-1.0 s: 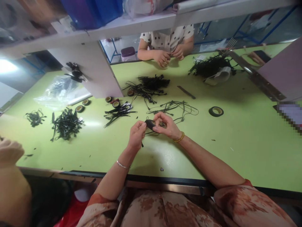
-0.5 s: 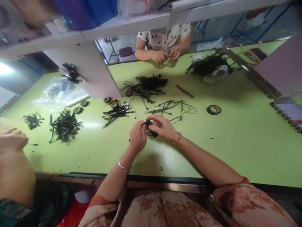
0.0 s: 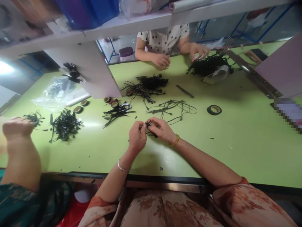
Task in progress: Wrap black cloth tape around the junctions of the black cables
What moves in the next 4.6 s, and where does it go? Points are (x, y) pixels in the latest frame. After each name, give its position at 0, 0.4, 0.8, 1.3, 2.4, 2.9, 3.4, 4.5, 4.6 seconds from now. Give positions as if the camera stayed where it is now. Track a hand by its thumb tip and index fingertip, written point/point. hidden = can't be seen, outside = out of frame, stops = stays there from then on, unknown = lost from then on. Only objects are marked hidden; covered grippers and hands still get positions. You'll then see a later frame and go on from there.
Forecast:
right hand: (149, 127)/(146, 125) (149, 128)/(146, 129) (147, 127)/(145, 129) (146, 129)/(145, 129) (146, 128)/(148, 132) stops

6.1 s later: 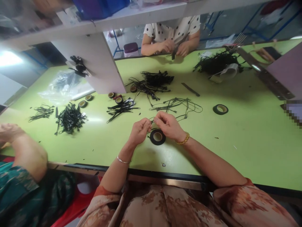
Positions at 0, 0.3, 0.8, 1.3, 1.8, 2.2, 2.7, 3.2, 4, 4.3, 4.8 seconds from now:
thin black cable with connectors: (152, 122) (152, 122) (154, 120) (153, 122) (152, 122) (152, 123) (150, 125) (146, 125) (146, 132) (140, 134) (149, 132)
short black cable piece: hidden hidden hidden hidden hidden hidden hidden (130, 113) (146, 119) (143, 115) (155, 119)
left hand: (151, 120)/(149, 130) (150, 120)/(149, 129) (152, 123)/(152, 128) (152, 126)/(149, 133) (151, 125)/(149, 128) (150, 126)/(149, 129) (146, 126)/(146, 132) (126, 117)/(129, 116) (140, 124)/(141, 124) (139, 121)/(141, 119) (152, 125)/(151, 123)
right hand: (152, 119)/(158, 124) (152, 119)/(159, 124) (156, 116)/(161, 121) (153, 124)/(158, 128) (154, 121)/(154, 125) (156, 124)/(156, 126) (155, 125)/(157, 129) (155, 122)/(153, 121) (150, 147)/(151, 138) (150, 138)/(150, 136) (153, 122)/(152, 118)

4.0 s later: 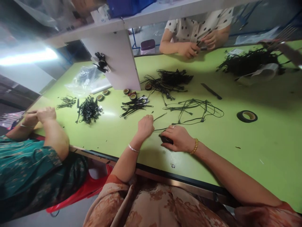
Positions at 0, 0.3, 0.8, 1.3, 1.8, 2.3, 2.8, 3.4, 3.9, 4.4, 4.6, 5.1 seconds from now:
black cloth tape roll: (166, 139) (166, 138) (168, 137) (168, 137) (168, 137) (168, 137) (168, 137) (168, 137) (168, 137) (165, 131) (165, 124) (164, 119)
short black cable piece: (159, 117) (156, 113) (170, 118) (173, 118) (171, 118) (169, 115) (164, 124) (166, 122) (160, 107) (156, 103) (158, 103) (163, 108)
left hand: (151, 122)/(153, 122) (152, 118)/(153, 117) (165, 123)/(164, 122) (167, 127)/(164, 128) (162, 126)/(163, 127) (159, 124)/(160, 126) (162, 126)/(161, 129) (162, 124)/(164, 125) (156, 116)/(157, 116) (157, 114)/(154, 113) (157, 115)/(153, 114) (158, 117)/(157, 115)
right hand: (161, 145)/(162, 137) (162, 137)/(162, 134) (167, 121)/(166, 117) (167, 122)/(167, 121) (180, 112)/(180, 111) (179, 110)/(179, 108) (168, 124)/(167, 125) (169, 121)/(169, 124) (164, 128)/(167, 127) (165, 138)/(165, 134) (166, 129)/(169, 128) (165, 125)/(167, 125)

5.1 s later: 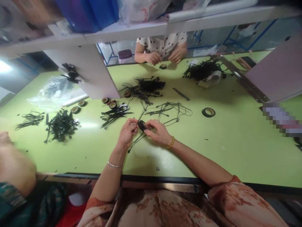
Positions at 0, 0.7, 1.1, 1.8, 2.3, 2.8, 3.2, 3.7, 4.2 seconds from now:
black cloth tape roll: (143, 126) (144, 124) (144, 124) (145, 123) (145, 122) (148, 125) stops
thin black cable with connectors: (136, 141) (138, 137) (138, 136) (142, 134) (142, 133) (149, 133) (150, 132) (150, 134) (145, 134)
short black cable piece: (141, 115) (148, 119) (149, 119) (151, 121) (152, 122) (157, 128) (157, 130) hidden hidden
left hand: (137, 125)/(136, 123) (141, 128)/(139, 126) (143, 127)/(140, 128) (143, 127)/(143, 128) (144, 128)/(142, 128) (149, 135)/(145, 136) (149, 134)/(143, 127) (148, 137)/(146, 132) (146, 129)/(143, 127)
right hand: (145, 131)/(146, 131) (145, 128)/(147, 129) (145, 128)/(147, 129) (144, 128)/(147, 128) (145, 129)/(147, 122) (162, 109)/(146, 119) (163, 119)/(151, 120) (150, 129)/(150, 118) (154, 133)/(152, 119)

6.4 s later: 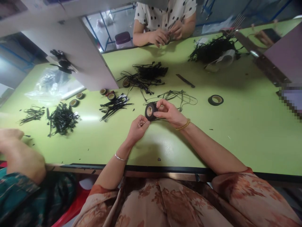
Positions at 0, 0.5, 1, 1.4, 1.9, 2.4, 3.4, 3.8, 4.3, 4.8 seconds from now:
black cloth tape roll: (151, 112) (153, 116) (151, 118) (151, 118) (152, 119) (154, 122) (152, 115) (150, 117) (150, 120) (152, 114)
thin black cable with connectors: (153, 121) (152, 124) (146, 125) (147, 124) (147, 123) (158, 123) (147, 123) (145, 125) (153, 120) (157, 123)
short black cable piece: hidden hidden hidden hidden hidden (165, 119) hidden hidden (156, 114) hidden
left hand: (152, 123)/(147, 124) (151, 124)/(147, 128) (141, 114)/(137, 121) (143, 113)/(142, 120) (148, 117)/(143, 123) (153, 126)/(152, 130) (147, 116)/(145, 121) (142, 114)/(139, 119) (147, 120)/(147, 124) (152, 125)/(148, 129)
right hand: (153, 115)/(159, 108) (154, 116)/(159, 107) (155, 123)/(154, 117) (156, 123)/(153, 118) (152, 123)/(150, 115) (158, 105)/(149, 115) (155, 121)/(154, 112) (157, 123)/(151, 115) (158, 105)/(148, 109) (154, 112)/(157, 107)

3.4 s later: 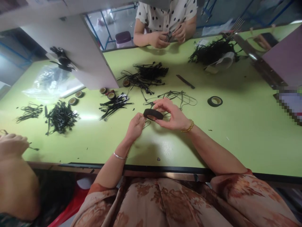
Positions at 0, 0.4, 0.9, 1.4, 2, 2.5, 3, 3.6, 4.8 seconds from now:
thin black cable with connectors: (147, 123) (145, 125) (153, 120) (157, 123) (147, 121) (146, 122) (149, 123) (157, 121) (146, 119)
left hand: (147, 116)/(145, 120) (143, 114)/(139, 119) (147, 120)/(147, 123) (152, 124)/(148, 129) (144, 114)/(145, 118) (147, 116)/(144, 119) (147, 121)/(148, 124) (153, 126)/(150, 130) (147, 119)/(144, 123)
right hand: (156, 121)/(154, 111) (157, 123)/(152, 115) (158, 105)/(149, 109) (155, 112)/(158, 107) (156, 121)/(155, 112) (161, 121)/(155, 118) (161, 105)/(152, 108) (154, 113)/(156, 106) (153, 118)/(149, 111)

